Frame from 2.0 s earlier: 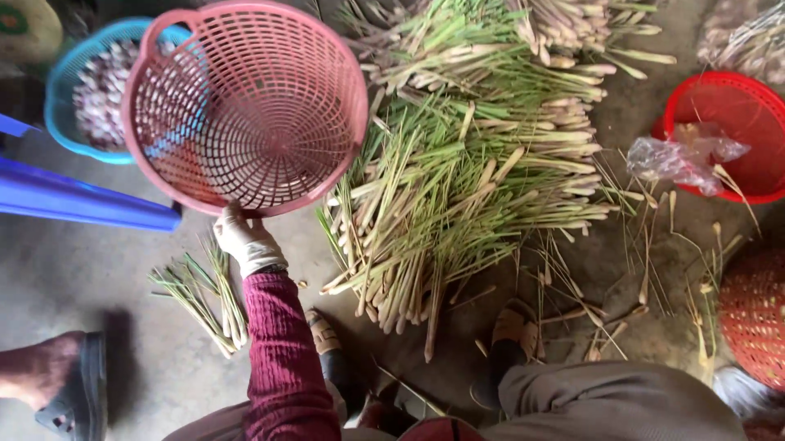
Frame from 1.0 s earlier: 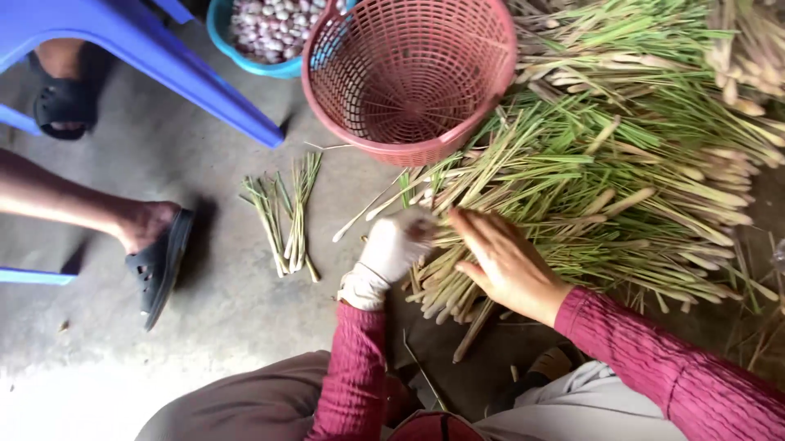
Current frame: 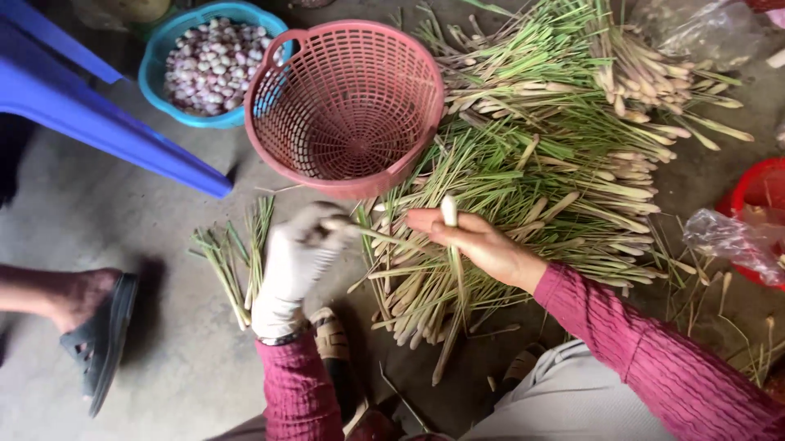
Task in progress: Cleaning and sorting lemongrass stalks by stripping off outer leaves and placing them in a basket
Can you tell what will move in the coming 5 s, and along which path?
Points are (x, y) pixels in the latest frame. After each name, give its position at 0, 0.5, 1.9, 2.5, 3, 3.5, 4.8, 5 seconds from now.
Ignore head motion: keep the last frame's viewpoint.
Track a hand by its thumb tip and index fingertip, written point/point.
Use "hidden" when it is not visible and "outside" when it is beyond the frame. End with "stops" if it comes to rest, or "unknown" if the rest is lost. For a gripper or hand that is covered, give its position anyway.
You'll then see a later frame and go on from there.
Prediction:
bunch of lemongrass stalks: (454, 245) (452, 240) (447, 265) (454, 259) (447, 266) (445, 268) (460, 231) (508, 190)
left hand: (361, 228)/(349, 221) (438, 267)/(438, 258) (432, 256)/(426, 273) (433, 255)/(422, 251) (434, 259)/(415, 270) (408, 258)/(388, 234) (437, 254)/(431, 206) (409, 266)/(417, 247)
right hand: (434, 226)/(412, 219) (442, 211)/(424, 209) (437, 242)/(435, 241) (448, 246)/(445, 249) (444, 263)/(446, 269) (443, 251)/(441, 255) (446, 221)/(440, 225) (501, 172)/(485, 182)

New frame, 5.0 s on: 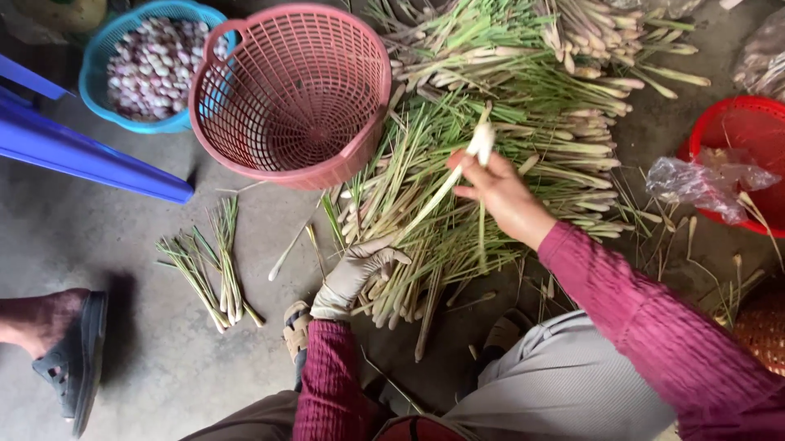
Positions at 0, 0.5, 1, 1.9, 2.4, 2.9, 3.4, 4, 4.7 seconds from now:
bunch of lemongrass stalks: (476, 172) (501, 179) (536, 177) (489, 202) (441, 220) (402, 247) (414, 240) (476, 171) (436, 247)
thin lemongrass stalk: hidden hidden (257, 232) (262, 227) (227, 277) stops
short lemongrass stalk: hidden hidden hidden hidden hidden (362, 247) (363, 234) (178, 230) (251, 294)
left hand: (390, 256)/(398, 236) (372, 284)/(370, 285) (279, 271)/(269, 265) (261, 271)/(237, 265) (418, 300)/(400, 294) (373, 250)/(376, 237) (368, 227)/(368, 212) (222, 247)/(221, 226) (386, 250)/(386, 234)
right hand: (468, 154)/(454, 165) (482, 187)/(480, 182) (515, 192)/(507, 180) (475, 211)/(473, 208) (437, 222)/(432, 218) (400, 246)/(385, 239) (389, 245)/(386, 254) (450, 163)/(442, 165) (428, 244)/(421, 243)

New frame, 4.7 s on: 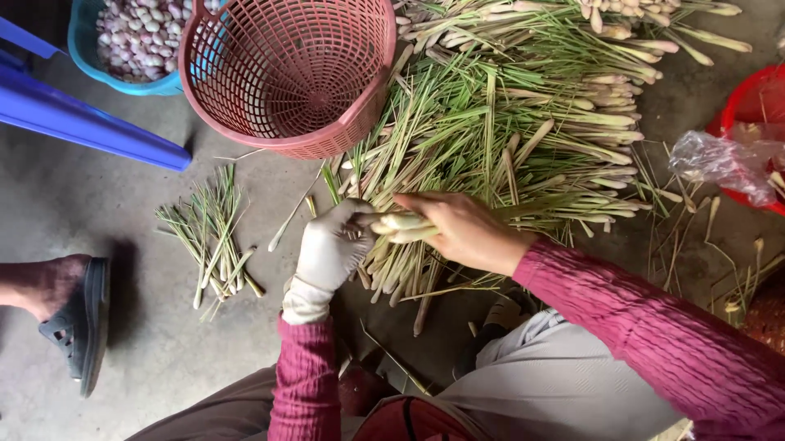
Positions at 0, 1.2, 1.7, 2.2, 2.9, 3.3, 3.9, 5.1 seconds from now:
bunch of lemongrass stalks: (427, 225) (440, 167) (434, 198) (432, 191) (451, 201) (444, 201) (502, 125) (462, 177)
thin lemongrass stalk: hidden hidden (322, 250) (209, 248) stops
pale lemongrass stalk: hidden (327, 242) (341, 232) (334, 233) (450, 248) (431, 251) hidden hidden
left hand: (375, 230)/(374, 212) (365, 290)/(363, 275) (352, 261)/(350, 252) (351, 239)/(350, 231) (441, 216)/(429, 220) (433, 213)/(422, 220) (423, 274)/(413, 290) (352, 195)/(368, 199)
right hand: (417, 224)/(409, 222) (421, 183)/(424, 184) (431, 211)/(432, 208) (432, 204)/(433, 197) (424, 203)/(428, 199) (417, 201)/(422, 201) (466, 135)/(464, 126) (440, 197)/(438, 183)

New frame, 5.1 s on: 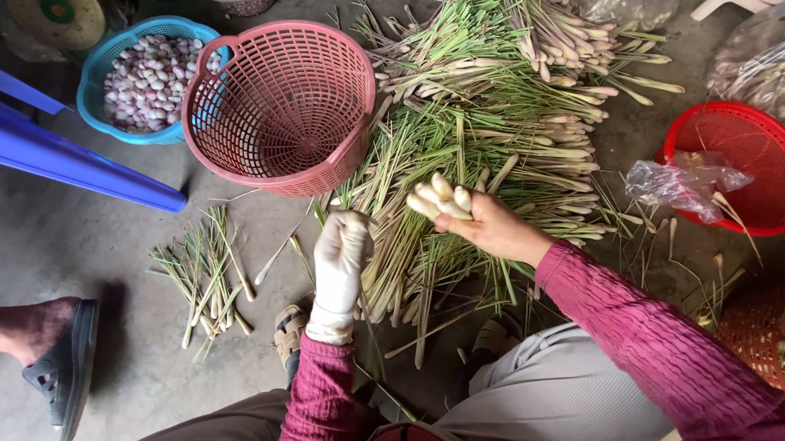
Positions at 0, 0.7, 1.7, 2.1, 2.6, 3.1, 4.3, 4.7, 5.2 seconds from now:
bunch of lemongrass stalks: (456, 211) (448, 211) (453, 211) (434, 248) (475, 193) (466, 209) (437, 218) (433, 217) (509, 141)
lemongrass stalk with leafy tip: hidden hidden (396, 230) (403, 255) (171, 266) (154, 291) stops
left hand: (361, 221)/(375, 226) (412, 231)/(426, 211) (398, 244)/(396, 251) (418, 232)/(436, 238) (254, 267)/(231, 252) (392, 346)/(386, 345) (405, 235)/(392, 234) (422, 256)/(410, 257) (385, 286)/(395, 285)
right hand: (437, 227)/(436, 216) (411, 207)/(415, 200) (428, 232)/(432, 220) (437, 259)/(427, 244) (454, 207)/(473, 196) (459, 222)/(453, 205) (406, 240)/(417, 233) (402, 232)/(404, 223) (483, 159)/(476, 137)

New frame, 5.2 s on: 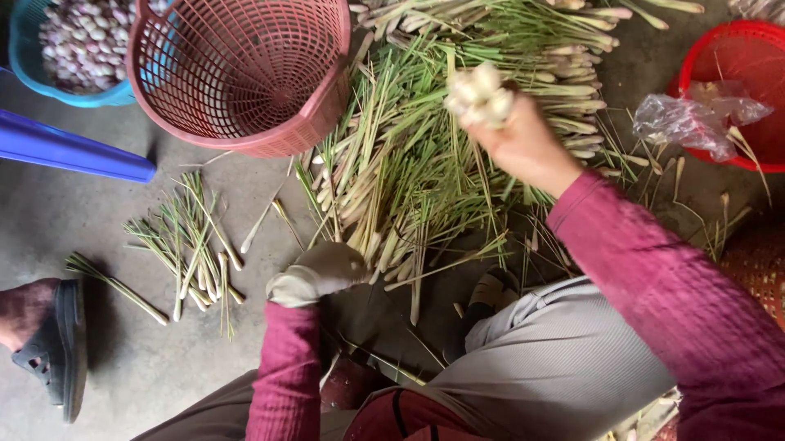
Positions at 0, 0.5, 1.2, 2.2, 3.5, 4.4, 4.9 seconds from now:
pink plastic basket: (239, 59) (239, 59) (239, 59) (239, 59) (239, 59) (256, 98) (214, 109)
bunch of lemongrass stalks: (486, 108) (502, 120) (436, 212) (282, 99) (274, 134) stops
thick lemongrass stalk: hidden hidden hidden hidden (486, 180) (296, 82) hidden
left hand: (372, 270)/(383, 266) (426, 291)/(431, 297) (394, 189)/(398, 217) (283, 113)/(270, 116) (470, 199)/(494, 202) (313, 208)/(304, 204) (272, 207)/(275, 193)
right hand: (465, 125)/(456, 99) (474, 143)/(476, 120) (403, 216)/(404, 201) (540, 166)/(536, 101) (501, 162)/(495, 145) (321, 66)/(311, 54) (410, 75)/(406, 67)

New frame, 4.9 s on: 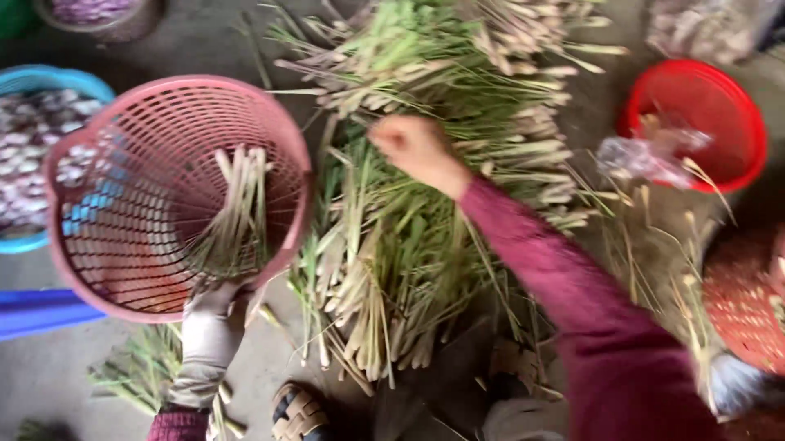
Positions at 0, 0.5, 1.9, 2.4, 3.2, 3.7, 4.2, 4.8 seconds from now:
small bunch of lemongrass stalks: hidden (479, 211) (546, 320) (523, 331) (561, 284) (537, 303) (561, 284) (465, 321)
left hand: (249, 293)/(252, 278) (423, 263)/(431, 258) (521, 348)/(534, 330) (502, 351)/(514, 334) (467, 325)/(477, 334) (491, 334)/(499, 305) (401, 342)/(397, 342) (404, 318)/(416, 308)
right hand: (381, 147)/(376, 139) (479, 230)/(484, 237) (572, 303)/(570, 287) (561, 327)/(556, 316) (619, 281)/(605, 274) (540, 296)/(533, 290) (546, 301)/(553, 277) (466, 336)/(458, 315)

